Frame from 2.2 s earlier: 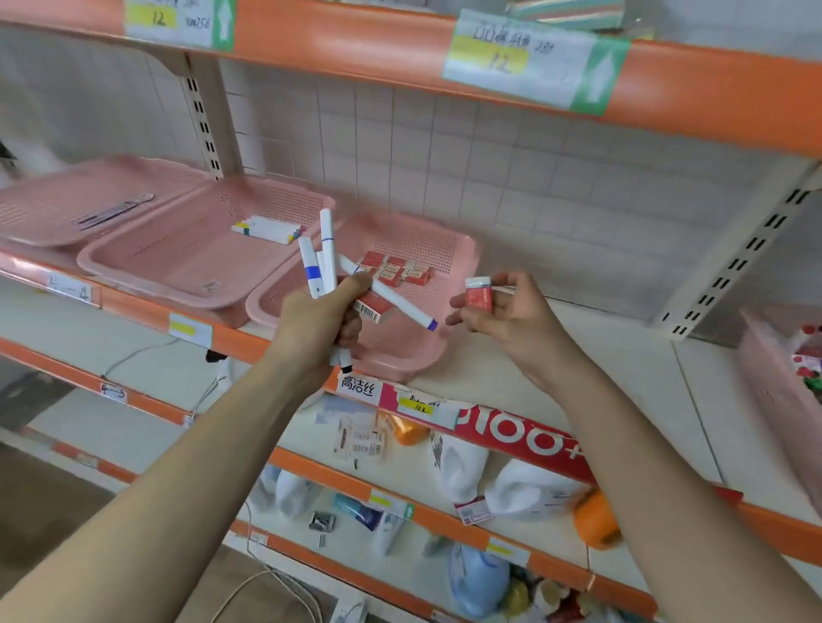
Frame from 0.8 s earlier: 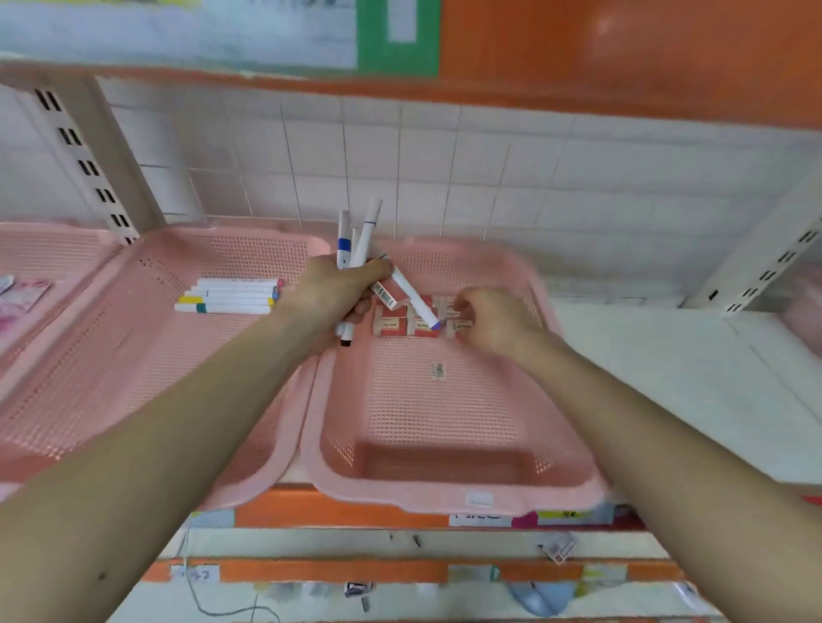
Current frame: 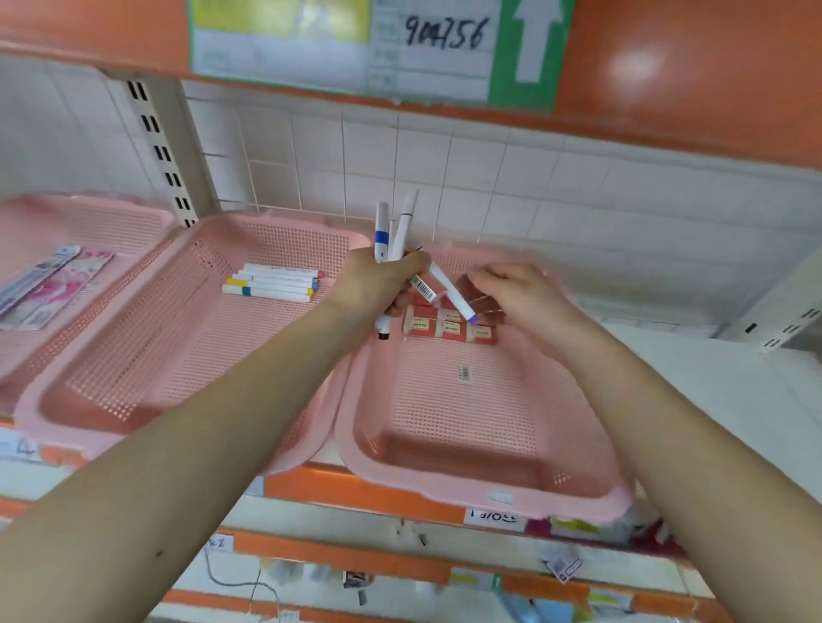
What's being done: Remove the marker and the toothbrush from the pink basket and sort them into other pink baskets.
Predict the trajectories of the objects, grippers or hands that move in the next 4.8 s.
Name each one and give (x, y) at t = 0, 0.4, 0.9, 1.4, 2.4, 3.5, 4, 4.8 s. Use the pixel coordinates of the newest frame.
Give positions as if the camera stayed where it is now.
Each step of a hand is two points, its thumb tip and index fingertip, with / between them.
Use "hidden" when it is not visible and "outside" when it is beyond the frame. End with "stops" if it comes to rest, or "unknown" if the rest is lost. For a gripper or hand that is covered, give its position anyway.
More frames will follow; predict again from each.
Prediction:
red eraser with barcode: (423, 289) (350, 327) (177, 285) (165, 273) (448, 318) hidden hidden hidden
white marker with purple end: (448, 288) (370, 308) (213, 309) (209, 295) (207, 302) (207, 302) hidden hidden
white marker with thin ring and blue end: (403, 226) (311, 267) (105, 233) (111, 217) (380, 275) (341, 265) (273, 274) (241, 298)
white marker with blue band: (381, 235) (285, 280) (95, 245) (105, 228) (346, 260) (307, 252) (203, 258) (119, 245)
white marker with black end: (384, 325) (316, 381) (138, 347) (119, 321) (330, 353) (291, 350) (186, 364) (156, 294)
left hand: (427, 258)/(412, 271) (335, 295)/(329, 316) (153, 263)/(144, 278) (151, 252)/(133, 262) (376, 261)/(364, 294) (325, 271)/(330, 292) (224, 263)/(234, 295) (141, 251)/(137, 267)
right hand: (465, 275)/(459, 298) (390, 319)/(387, 313) (288, 303)/(278, 299) (274, 300)/(288, 296) (431, 332)/(435, 306) (356, 258)/(349, 276) (288, 261)/(276, 266) (263, 292)/(261, 298)

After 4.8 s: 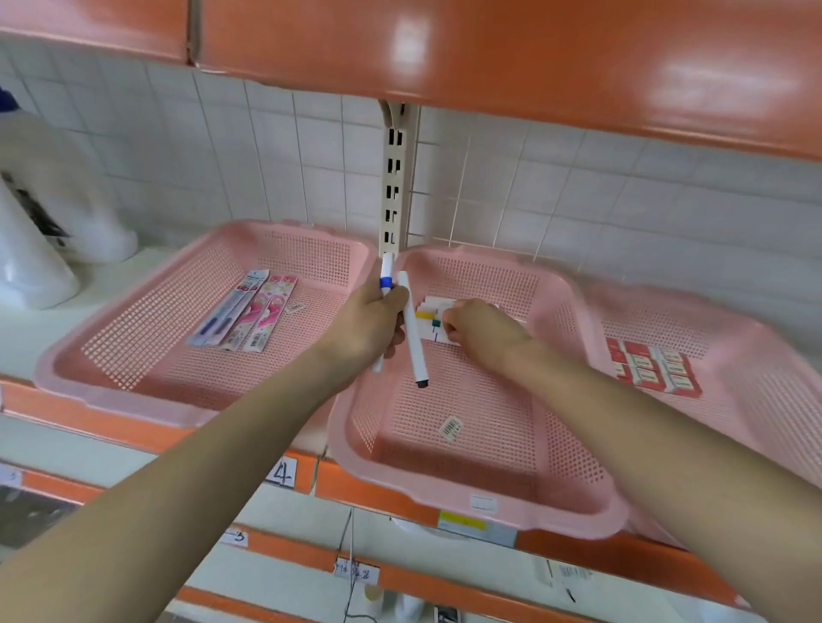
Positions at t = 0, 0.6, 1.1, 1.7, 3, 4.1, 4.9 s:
white marker with thin ring and blue end: (443, 333) (449, 373) (455, 419) (455, 419) (452, 381) (493, 380) hidden
white marker with blue band: (385, 283) (409, 287) (400, 330) (455, 335) (475, 349) (498, 372) hidden
white marker with black end: (414, 331) (438, 329) (439, 358) (461, 344) hidden hidden hidden
left hand: (400, 289)/(401, 305) (421, 288)/(423, 298) (399, 301)/(398, 316) (425, 348)/(409, 349) (456, 317)/(449, 317) (656, 371)/(627, 325) outside
right hand: (463, 328)/(457, 333) (434, 346)/(431, 343) (472, 363)/(455, 358) (471, 341)/(486, 344) (479, 387)/(482, 382) (765, 405)/(756, 361) outside

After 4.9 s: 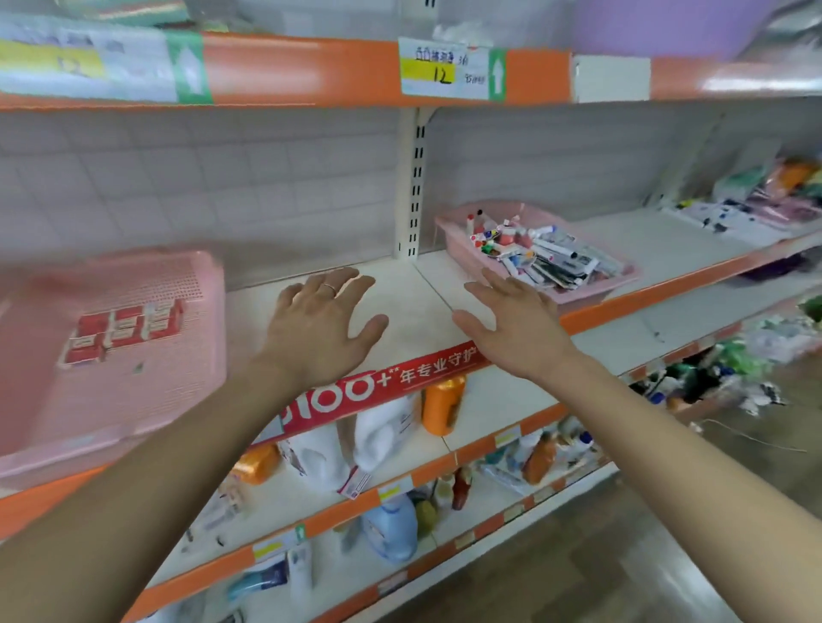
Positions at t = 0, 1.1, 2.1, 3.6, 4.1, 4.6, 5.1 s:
white marker with black ring and black end: hidden hidden hidden (563, 236) (564, 206) (552, 198) (540, 203)
lavender toothbrush packet: hidden hidden hidden (561, 228) (559, 205) (556, 230) (518, 224)
plain white marker: hidden hidden hidden (539, 274) (548, 244) (546, 230) (512, 229)
left hand: (381, 314)/(367, 280) (530, 254)/(517, 237) (534, 248)/(508, 245) (550, 249)/(556, 253) (547, 200)/(550, 221) (558, 207)/(569, 219) (523, 208)/(528, 208)
right hand: (457, 310)/(466, 280) (549, 242)/(547, 231) (540, 244)/(553, 248) (574, 245)/(567, 247) (569, 221)/(559, 219) (559, 210)/(556, 226) (558, 207)/(550, 223)

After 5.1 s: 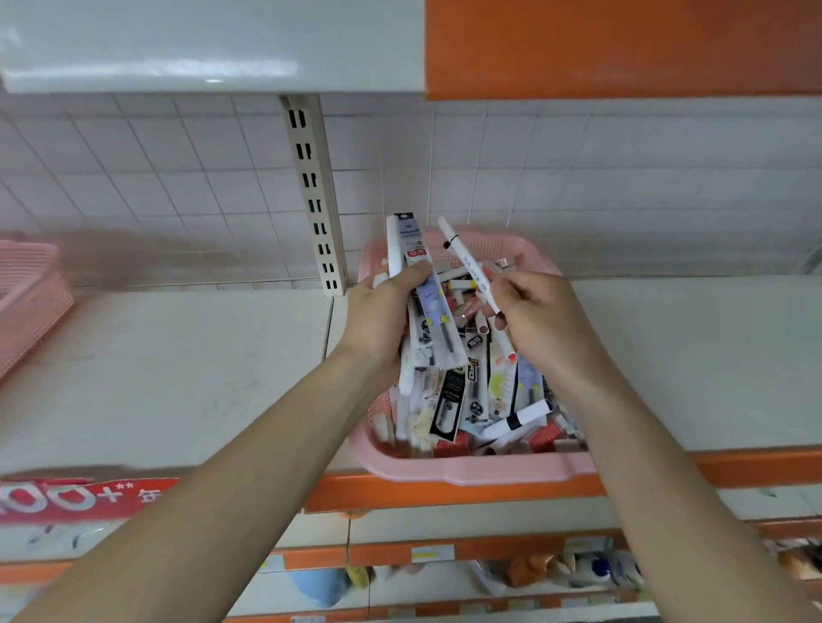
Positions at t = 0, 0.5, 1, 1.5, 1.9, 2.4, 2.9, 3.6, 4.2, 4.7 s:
white marker with black ring and black end: (470, 267) (234, 271) outside outside outside outside outside outside outside outside
lavender toothbrush packet: (429, 293) (164, 292) outside outside outside outside outside outside outside outside
plain white marker: (399, 304) (130, 313) outside outside outside outside outside outside outside outside
left hand: (431, 271)/(440, 273) (158, 265)/(168, 278) outside outside outside outside outside outside outside outside
right hand: (502, 281)/(483, 305) (254, 286)/(228, 306) outside outside outside outside outside outside outside outside

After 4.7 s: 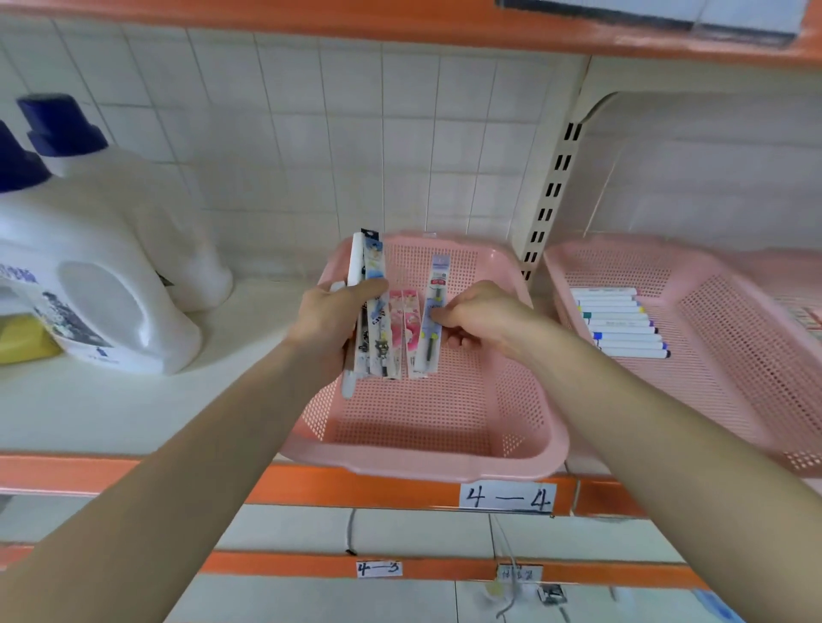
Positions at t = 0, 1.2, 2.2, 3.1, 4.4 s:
lavender toothbrush packet: (433, 315) (435, 341) stops
blue and white cartoon toothbrush packet: (378, 311) (422, 301) (434, 339) stops
black and white toothbrush packet: (365, 328) (404, 302) (391, 304) (455, 333) (446, 334)
green and white toothbrush packet: hidden hidden (378, 337) (409, 314) (456, 337)
white marker with orange end: (338, 288) (380, 282) (359, 284) (372, 304) (396, 302)
plain white marker: (353, 315) (393, 305) (369, 313) (375, 317) (388, 311)
left hand: (388, 287)/(386, 282) (431, 267)/(429, 289) (410, 272)/(402, 293) (413, 276)/(407, 295) (392, 250)/(408, 282)
right hand: (432, 318)/(438, 331) (418, 292)/(424, 306) (430, 334)/(451, 335) (470, 339)/(464, 344) (477, 341)/(470, 340)

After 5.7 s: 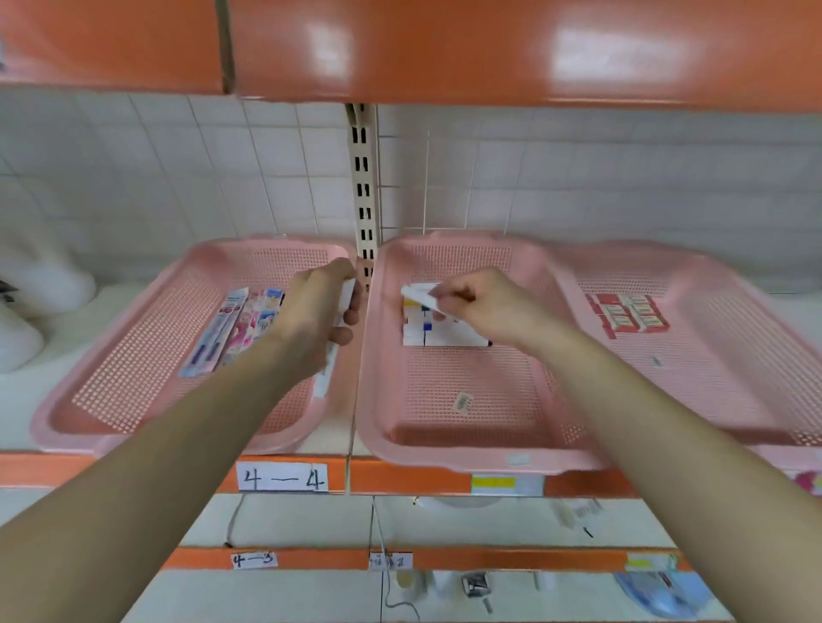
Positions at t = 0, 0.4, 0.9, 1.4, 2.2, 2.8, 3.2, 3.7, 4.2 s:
white marker with orange end: (428, 299) (422, 362) (420, 347) hidden hidden hidden hidden (469, 349) (469, 349)
plain white marker: (335, 337) (338, 341) (354, 335) (396, 337) (438, 357) (476, 356) stops
red eraser with white tip: hidden hidden hidden hidden (394, 324) (449, 334) (563, 324) (677, 338) (640, 338)
left hand: (349, 280)/(357, 294) (346, 288)/(360, 305) (345, 285)/(363, 294) (369, 279)/(378, 295) (392, 351)/(399, 325) (461, 351)/(461, 331) (573, 345)/(578, 326) (671, 350)/(675, 334) (639, 344)/(622, 320)
right hand: (440, 301)/(425, 304) (444, 360)/(435, 363) (440, 344)/(445, 348) (392, 331)/(386, 336) (474, 351)/(462, 347) (487, 328)/(491, 328) (618, 331)/(613, 303) (707, 346)/(683, 312) (696, 344)/(675, 333)

